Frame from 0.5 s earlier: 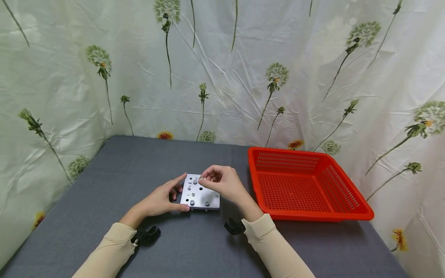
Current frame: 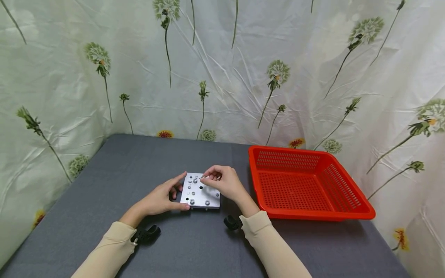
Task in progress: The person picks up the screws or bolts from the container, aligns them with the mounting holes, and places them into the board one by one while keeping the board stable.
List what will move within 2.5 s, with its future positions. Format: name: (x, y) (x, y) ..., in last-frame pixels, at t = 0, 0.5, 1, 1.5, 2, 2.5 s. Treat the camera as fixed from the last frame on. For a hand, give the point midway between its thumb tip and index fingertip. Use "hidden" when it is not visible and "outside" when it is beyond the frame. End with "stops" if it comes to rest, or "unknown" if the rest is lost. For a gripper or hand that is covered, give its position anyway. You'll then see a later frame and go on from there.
small silver bolt: (202, 178) (200, 184) stops
right hand: (200, 180) (198, 185) (198, 187) (198, 188) (200, 188) (209, 183)

